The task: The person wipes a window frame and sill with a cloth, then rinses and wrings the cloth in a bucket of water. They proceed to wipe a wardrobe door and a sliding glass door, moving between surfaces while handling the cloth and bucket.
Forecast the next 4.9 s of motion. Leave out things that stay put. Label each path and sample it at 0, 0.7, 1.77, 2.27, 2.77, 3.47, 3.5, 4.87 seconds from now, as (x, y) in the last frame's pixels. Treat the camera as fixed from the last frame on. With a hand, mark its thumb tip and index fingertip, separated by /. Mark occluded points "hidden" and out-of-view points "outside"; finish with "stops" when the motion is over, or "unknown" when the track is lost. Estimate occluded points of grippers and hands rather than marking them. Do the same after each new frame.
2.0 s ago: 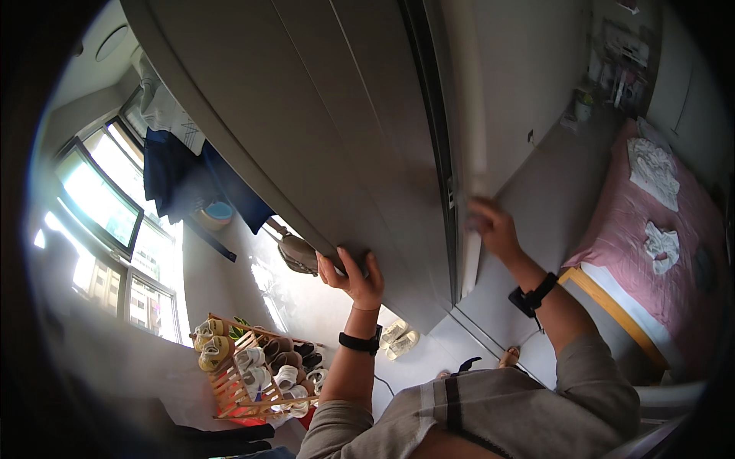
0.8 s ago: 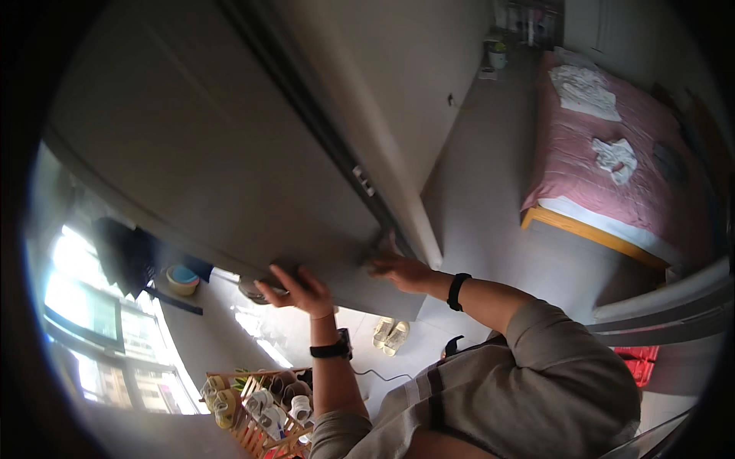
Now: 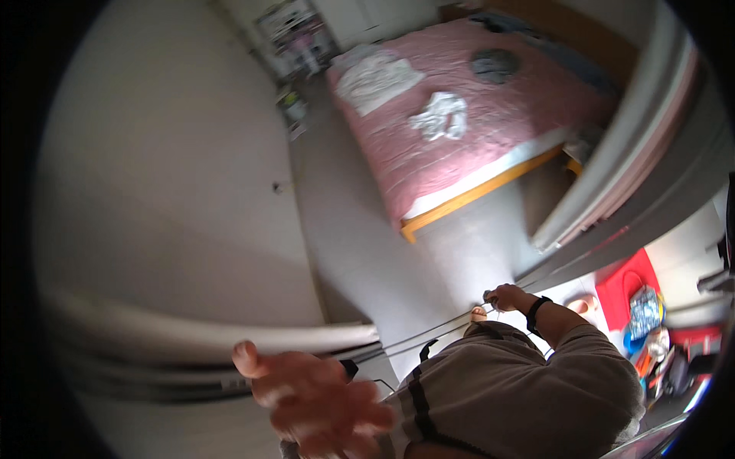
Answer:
grey cleaning cloth with pink trim: (491, 301) (536, 292) (639, 223) (675, 183) (643, 222) (604, 134) (602, 129) (583, 72)
beige curtain with brown lining: (626, 149) (626, 149) (626, 149) (626, 149) (626, 149) (626, 149) (626, 149) (667, 147)
left hand: (384, 407)/(358, 417) (477, 158)/(495, 111) (636, 187)/(653, 186) (643, 204)/(656, 207) (629, 215)/(658, 205) (598, 124)/(606, 124) (597, 119)/(605, 119) (579, 66)/(577, 65)
right hand: (495, 303)/(488, 302) (544, 300)/(545, 289) (611, 215)/(628, 197) (663, 187)/(685, 183) (629, 222)/(647, 215) (625, 110)/(648, 102) (636, 104)/(658, 96) (685, 73)/(690, 64)

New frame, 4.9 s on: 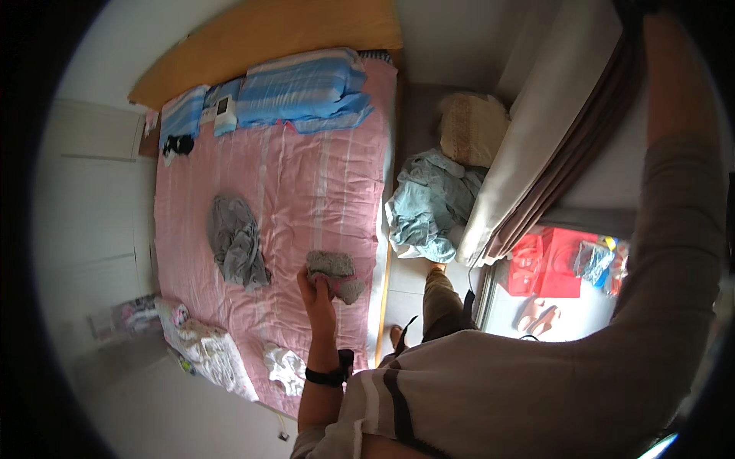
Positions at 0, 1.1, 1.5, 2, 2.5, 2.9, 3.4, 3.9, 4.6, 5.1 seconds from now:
grey cleaning cloth with pink trim: (334, 273) (371, 226) (342, 219) (344, 224) (352, 265) (380, 260) (359, 272) (339, 203) (357, 195) (368, 226)
beige curtain with brown lining: (551, 126) (524, 89) (539, 93) (539, 93) (539, 93) (539, 93) (591, 86) (653, 84) (652, 95) (607, 106)
left hand: (319, 277)/(311, 264) (360, 230)/(355, 209) (334, 223)/(330, 205) (333, 226)/(331, 208) (341, 267)/(341, 247) (368, 260)/(367, 234) (344, 272)/(345, 243) (328, 211)/(331, 184) (345, 200)/(351, 175) (355, 226)/(357, 200)

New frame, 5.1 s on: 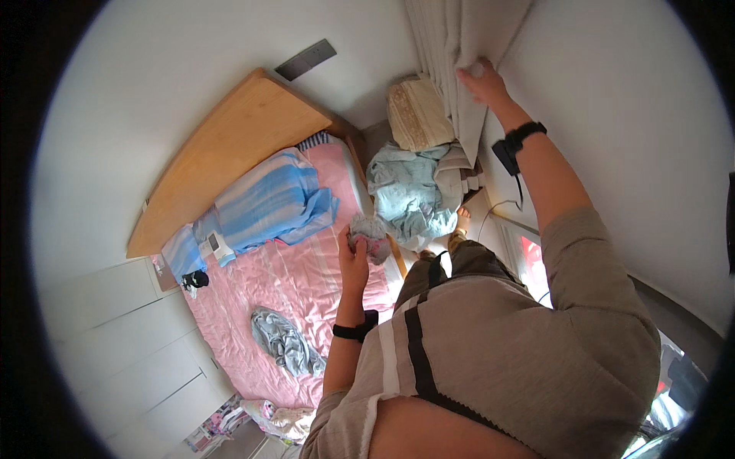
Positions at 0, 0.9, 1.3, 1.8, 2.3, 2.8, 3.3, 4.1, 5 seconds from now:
grey cleaning cloth with pink trim: (369, 236) (441, 239) (536, 278) hidden (683, 315) hidden hidden hidden hidden
left hand: (361, 241)/(353, 225) (430, 244)/(436, 215) (472, 284)/(488, 265) (521, 265)/(531, 257) (573, 297)/(586, 281) (669, 311)/(701, 292) (654, 301)/(690, 261) (652, 257)/(686, 226) unknown
right hand: (465, 69)/(473, 66) (428, 258)/(460, 212) (533, 294)/(555, 266) (696, 304)/(718, 293) (664, 332)/(675, 323) unknown

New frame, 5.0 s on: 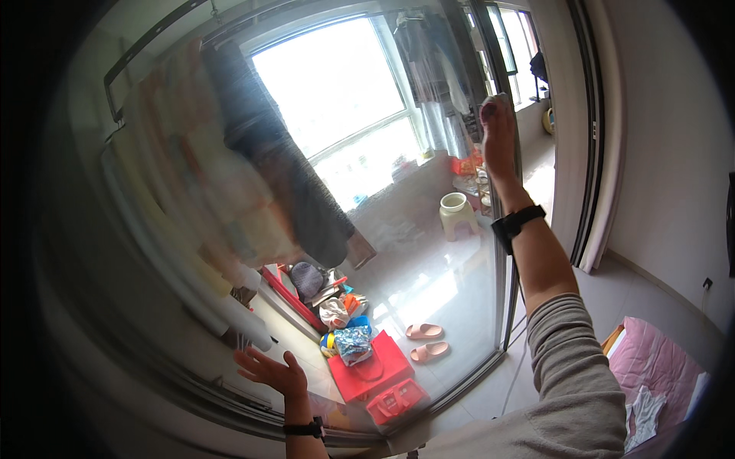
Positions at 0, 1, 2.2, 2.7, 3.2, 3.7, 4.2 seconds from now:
grey cleaning cloth with pink trim: (491, 112) (468, 176) (546, 126) (514, 172) (497, 181) (493, 202) (490, 196)
metal-framed sliding glass door: (339, 218) hidden hidden (405, 231) (428, 219) (453, 206) (469, 204)
right hand: (489, 112)/(483, 106) (463, 195)/(467, 176) (538, 132)/(542, 123) (514, 176)/(508, 166) (497, 196)/(494, 178) (495, 217)/(486, 203) (496, 205)/(487, 195)

